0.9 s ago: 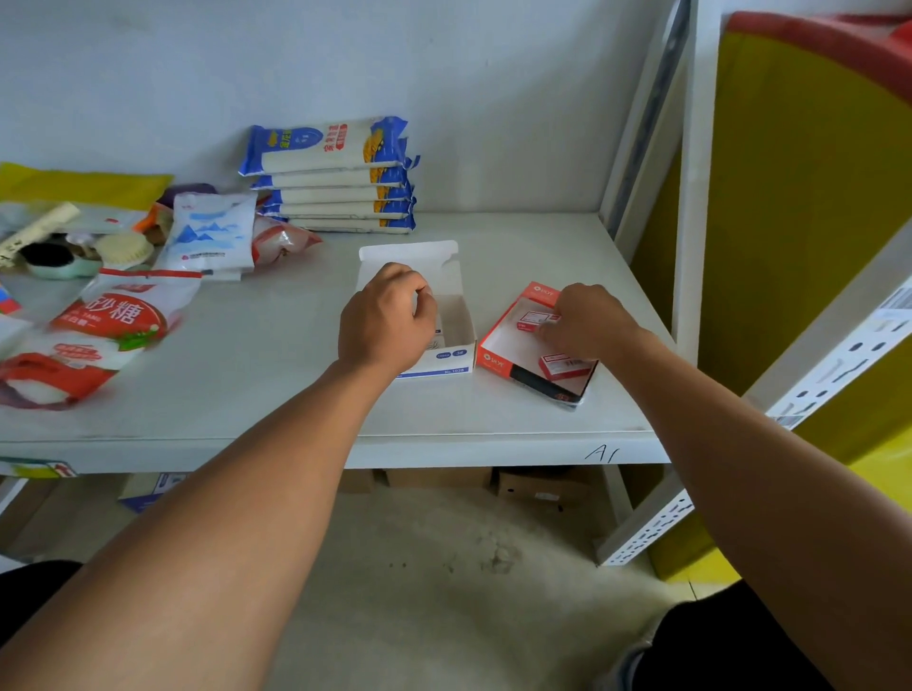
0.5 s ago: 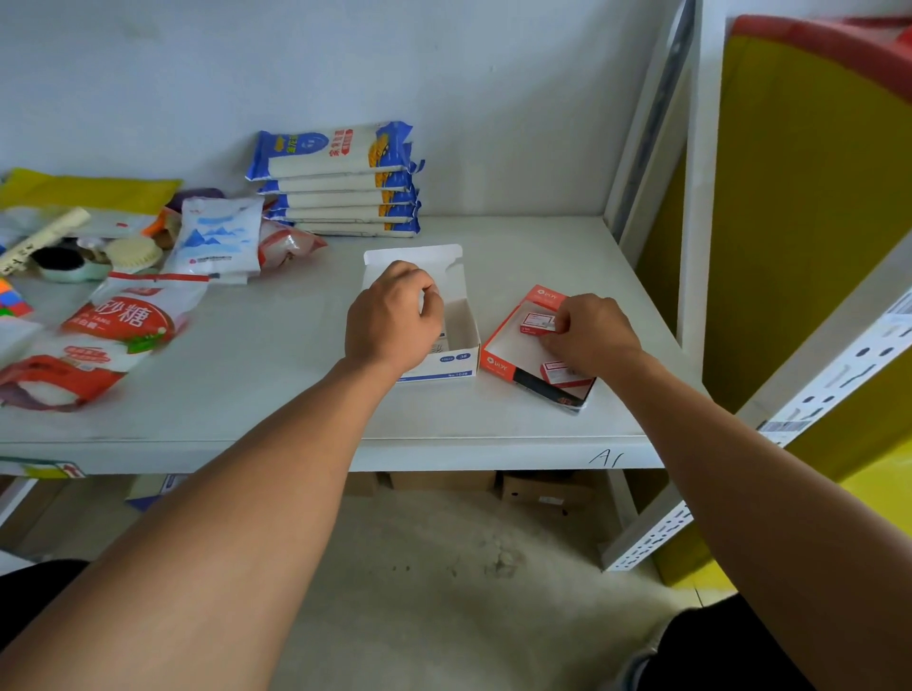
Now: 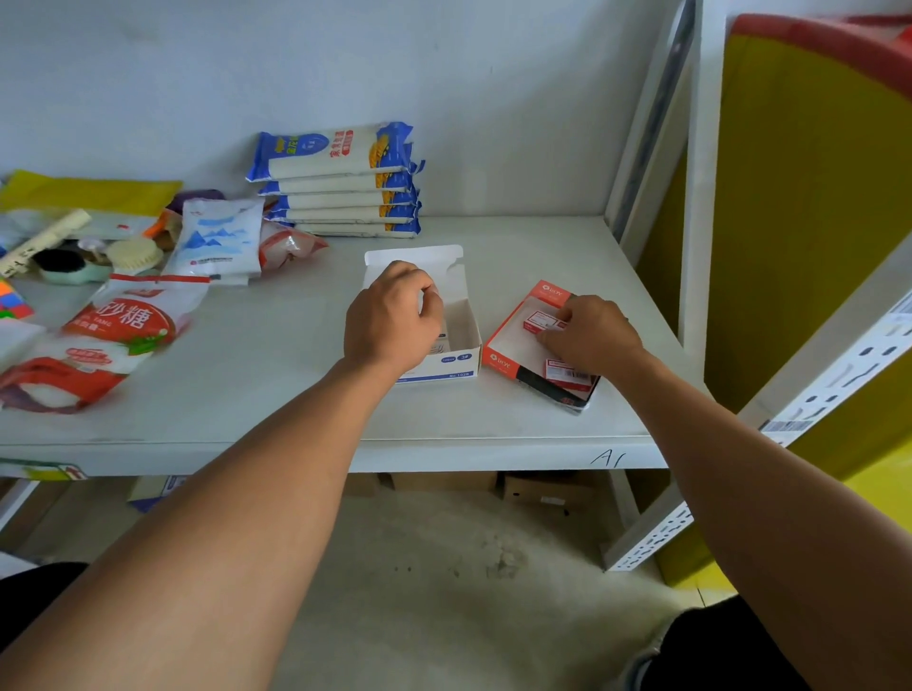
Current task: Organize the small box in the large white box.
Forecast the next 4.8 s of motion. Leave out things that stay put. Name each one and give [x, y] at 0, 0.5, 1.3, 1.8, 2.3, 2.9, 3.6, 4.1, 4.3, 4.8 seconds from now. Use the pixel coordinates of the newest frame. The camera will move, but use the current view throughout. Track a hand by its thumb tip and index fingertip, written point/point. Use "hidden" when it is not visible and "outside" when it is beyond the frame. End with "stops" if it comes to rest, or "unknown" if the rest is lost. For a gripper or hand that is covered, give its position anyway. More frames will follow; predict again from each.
white paper clip carton with lid: [439, 331] [438, 332] [438, 331] [404, 321] stops
small red staple box: [544, 323] [537, 319] [505, 331] stops
small red staple box: [569, 373] [569, 373] [559, 368] [555, 363] [544, 355] [553, 342] [563, 357] [566, 347] [565, 350] [552, 356]
left hand: [426, 291]/[425, 297] [423, 291]/[422, 295] [425, 295]/[425, 304] [515, 331]/[502, 317] [507, 354]/[485, 364] [523, 392]/[476, 379] [533, 391]/[481, 385] stops
right hand: [535, 325]/[557, 322] [540, 324]/[557, 308] [569, 384]/[546, 361] [568, 373]/[529, 365] [547, 368]/[525, 346] [564, 352]/[564, 336] [571, 361]/[538, 352] [570, 358]/[558, 324] [569, 364]/[563, 328] [536, 364]/[559, 340]

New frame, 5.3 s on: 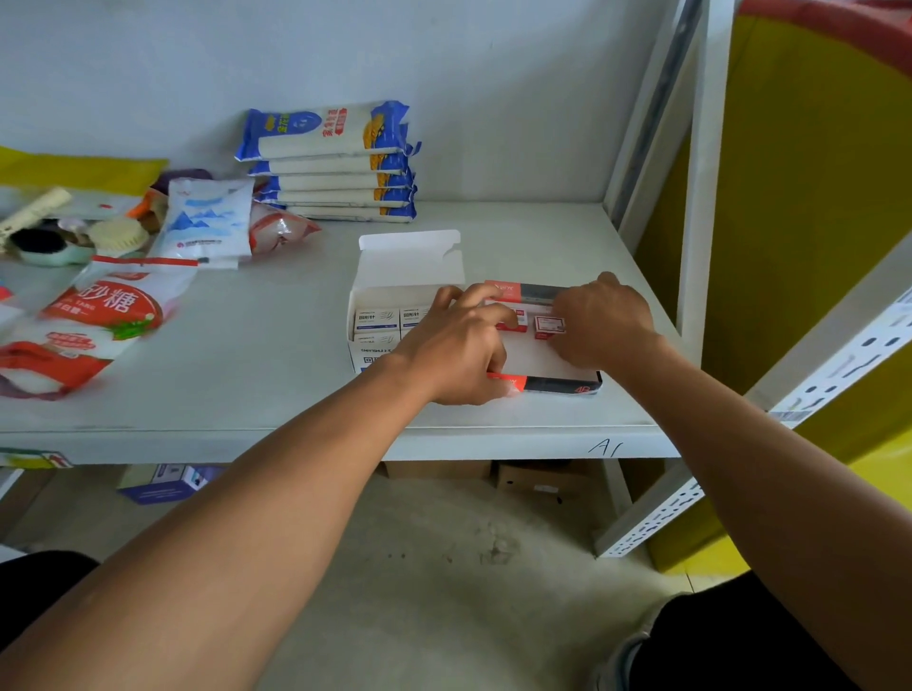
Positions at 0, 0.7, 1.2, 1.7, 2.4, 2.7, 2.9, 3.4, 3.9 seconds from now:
white paper clip carton with lid: [403, 309] [403, 309] [408, 314] [398, 326] [403, 330] [400, 326] [399, 327] [398, 324] [406, 316]
red and black open box: [542, 346] [530, 342] [510, 343] stops
small red staple box: [550, 326] [537, 315] hidden hidden hidden hidden hidden hidden [537, 308]
left hand: [520, 386]/[488, 380] [511, 383]/[492, 380] [372, 253]/[359, 252] [322, 294]/[345, 271] [366, 325]/[370, 293] [366, 307]/[358, 283] [366, 305]/[360, 286] [382, 327]/[377, 306] [390, 319]/[386, 296]
right hand: [547, 329]/[556, 300] [555, 313]/[561, 296] [479, 276]/[492, 260] [453, 303]/[451, 266] [448, 327]/[448, 292] [451, 310]/[458, 283] [453, 304]/[456, 287] [445, 324]/[450, 306] [471, 356]/[488, 360]

